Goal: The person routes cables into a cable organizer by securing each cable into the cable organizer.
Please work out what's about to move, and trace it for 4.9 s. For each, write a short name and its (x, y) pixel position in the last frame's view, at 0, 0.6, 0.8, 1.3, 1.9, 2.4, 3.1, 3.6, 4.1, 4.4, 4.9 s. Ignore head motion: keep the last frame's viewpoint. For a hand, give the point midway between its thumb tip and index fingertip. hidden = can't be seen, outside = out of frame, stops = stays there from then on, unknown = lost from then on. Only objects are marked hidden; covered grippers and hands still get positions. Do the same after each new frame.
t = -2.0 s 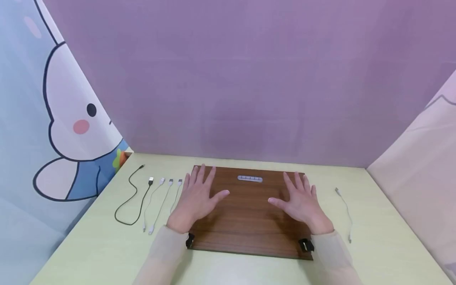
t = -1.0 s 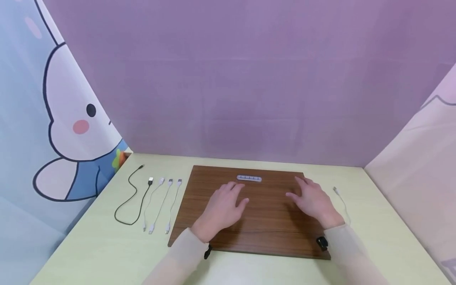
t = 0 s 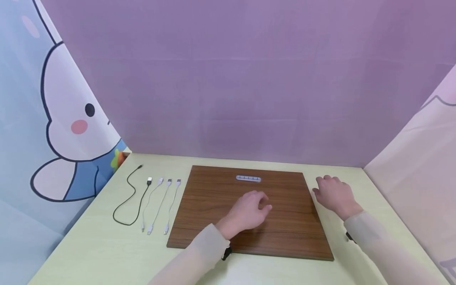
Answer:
short white USB cable: (345, 214) (345, 214) (345, 214) (345, 214) (344, 214) (341, 214) (329, 214) (327, 207) (324, 205) (317, 203) (306, 200)
left hand: (268, 204) (282, 211) (288, 209) (305, 212) (312, 217) (314, 219) (325, 222) (328, 222) (330, 221) (322, 220) (306, 218)
right hand: (316, 189) (333, 190) (337, 188) (338, 188) (336, 192) (330, 192) (326, 189) (322, 186) (315, 183) (311, 180) (302, 177)

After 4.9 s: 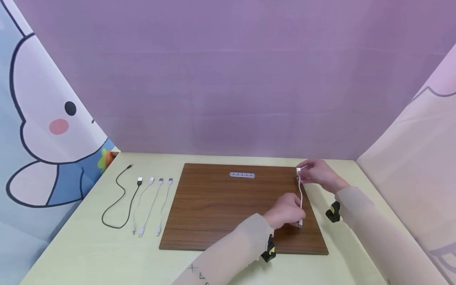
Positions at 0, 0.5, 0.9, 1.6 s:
short white USB cable: (301, 197) (287, 193) (278, 189) (263, 185)
left hand: (301, 214) (286, 210) (276, 208) (263, 203)
right hand: (297, 171) (285, 167) (276, 164) (260, 158)

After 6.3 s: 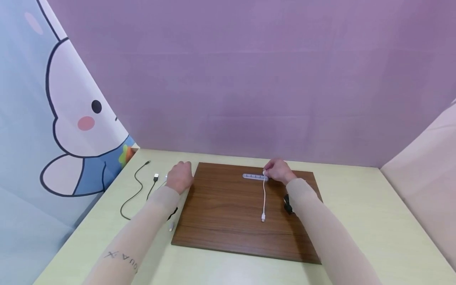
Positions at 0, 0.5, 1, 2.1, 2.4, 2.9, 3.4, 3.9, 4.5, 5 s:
short white USB cable: (172, 226) (172, 226) (168, 227) (173, 199) (189, 191) (201, 189) (217, 188) (229, 186) (240, 185) (250, 189)
left hand: (188, 175) (186, 181) (188, 183) (198, 174) (203, 170) (213, 166) (228, 166) (237, 162) (241, 156) (252, 160)
right hand: (264, 172) (263, 174) (263, 174) (263, 169) (259, 174) (238, 190) (224, 201) (222, 209) (240, 211) (249, 213)

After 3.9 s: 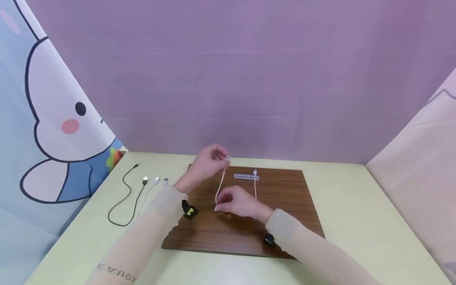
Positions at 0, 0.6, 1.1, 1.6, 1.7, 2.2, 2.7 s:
short white USB cable: (221, 184) (232, 182) (242, 185) (247, 186) (248, 185) (251, 188) hidden
left hand: (228, 160) (232, 153) (243, 157) (249, 158) (250, 159) (252, 164) unknown
right hand: (215, 206) (233, 208) (242, 209) (245, 212) stops

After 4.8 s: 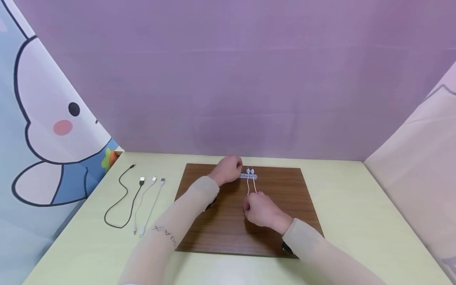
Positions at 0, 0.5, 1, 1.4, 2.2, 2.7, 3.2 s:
white USB cable: (152, 207) (152, 207) (152, 207) (152, 207) (152, 207) (140, 231) hidden
left hand: (240, 168) (221, 168) (202, 169) (182, 168) (162, 180) (162, 182) unknown

